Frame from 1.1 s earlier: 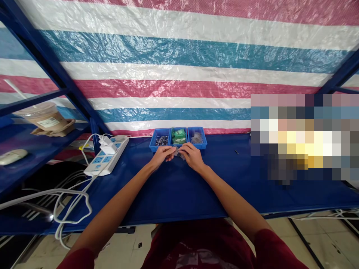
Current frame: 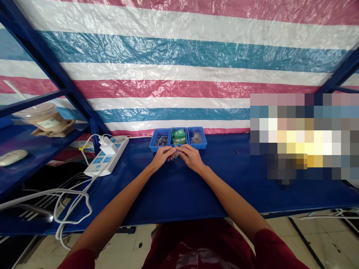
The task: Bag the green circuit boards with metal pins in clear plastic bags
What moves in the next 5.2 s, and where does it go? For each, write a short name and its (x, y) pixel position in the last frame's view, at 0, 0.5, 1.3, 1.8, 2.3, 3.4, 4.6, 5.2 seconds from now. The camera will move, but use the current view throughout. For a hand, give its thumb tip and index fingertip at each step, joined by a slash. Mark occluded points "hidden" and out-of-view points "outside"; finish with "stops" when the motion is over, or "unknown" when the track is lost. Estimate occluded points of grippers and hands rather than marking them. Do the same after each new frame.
small clear plastic bag: (177, 153) (196, 140) hidden hidden hidden hidden hidden hidden
left hand: (176, 149)/(174, 157) (172, 148)/(171, 151) (171, 152)/(172, 154) (177, 150)/(175, 148) (177, 151)/(176, 151) (174, 146)/(173, 147) (176, 148)/(178, 146) (175, 146)/(175, 148)
right hand: (179, 153)/(174, 151) (195, 137)/(194, 137) (186, 147)/(183, 148) (178, 152)/(178, 154) (183, 147)/(182, 150) (180, 149)/(179, 153) (179, 152)/(179, 154) (182, 148)/(180, 152)

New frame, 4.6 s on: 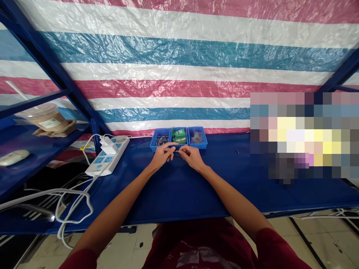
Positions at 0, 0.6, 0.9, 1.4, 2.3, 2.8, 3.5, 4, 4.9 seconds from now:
small bunch of metal pins: (176, 152) (178, 149) (175, 146) (175, 151) (177, 147) (177, 147) (163, 141) hidden hidden
left hand: (176, 148)/(178, 145) (175, 146)/(176, 148) (175, 147)/(177, 147) (176, 148)/(176, 144) (174, 147)/(175, 147) (175, 148)/(176, 146) (164, 139)/(162, 135) (171, 154)/(172, 152) (178, 154)/(180, 153)
right hand: (179, 152)/(179, 153) (182, 148)/(181, 152) (186, 145)/(183, 149) (178, 153)/(178, 154) (182, 148)/(181, 152) stops

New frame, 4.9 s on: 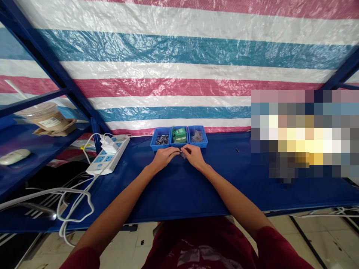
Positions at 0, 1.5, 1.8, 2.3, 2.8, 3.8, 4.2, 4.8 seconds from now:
small bunch of metal pins: (180, 152) (178, 147) (179, 147) (179, 146) (177, 146) (178, 147) (177, 147) (170, 141)
left hand: (179, 153)/(180, 152) (175, 147)/(174, 149) (176, 148)/(177, 148) (176, 145)/(175, 146) (176, 148)/(179, 146) (175, 146)/(174, 149) (175, 146)/(174, 149) (171, 144)/(173, 141)

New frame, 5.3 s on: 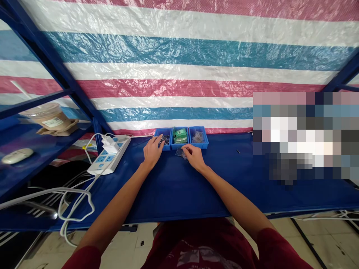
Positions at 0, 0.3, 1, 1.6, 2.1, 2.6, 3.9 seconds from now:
left hand: (163, 141)/(163, 135) (174, 149)/(176, 148) (176, 156)/(175, 159) (170, 154)/(172, 154) (176, 148)/(176, 149) stops
right hand: (184, 148)/(181, 151) (189, 150)/(187, 152) (188, 151)/(188, 153) (188, 149)/(188, 152) (183, 148)/(181, 151) (183, 147)/(182, 150) (184, 148)/(181, 144)

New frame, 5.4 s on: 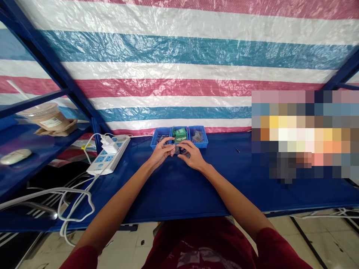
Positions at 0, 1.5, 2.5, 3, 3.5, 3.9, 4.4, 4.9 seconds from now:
small clear plastic bag: (177, 150) (193, 140) hidden hidden hidden hidden hidden hidden
left hand: (176, 147)/(175, 140) (179, 153)/(181, 154) (177, 147)/(176, 147) (176, 145)/(177, 142) (178, 149)/(177, 149) (177, 148)/(175, 152) (178, 149)/(178, 147) (174, 144)/(177, 146)
right hand: (178, 155)/(175, 148) (189, 143)/(186, 144) (183, 147)/(181, 152) (183, 148)/(179, 149) (186, 146)/(180, 144) (182, 150)/(177, 149) (182, 148)/(181, 149) (182, 148)/(180, 149)

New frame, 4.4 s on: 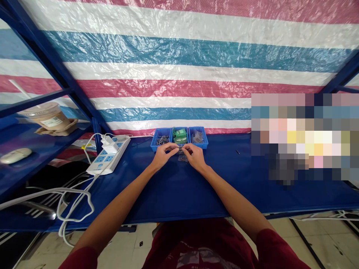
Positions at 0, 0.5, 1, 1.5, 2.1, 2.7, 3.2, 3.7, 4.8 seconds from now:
small clear plastic bag: (181, 149) (176, 147) (164, 141) hidden hidden hidden hidden hidden hidden
left hand: (178, 150)/(178, 148) (174, 145)/(177, 147) (164, 141)/(164, 139) (167, 144)/(167, 146) (169, 144)/(171, 139) (169, 145)/(170, 140) (170, 146)/(171, 141) (169, 144)/(170, 142) (171, 144)/(173, 140)
right hand: (182, 149)/(181, 150) (182, 149)/(180, 150) (186, 146)/(181, 146) (189, 151)/(186, 150) (189, 150)/(186, 151) (189, 149)/(186, 152) (189, 149)/(186, 152) (189, 149)/(186, 152) (187, 143)/(187, 146)

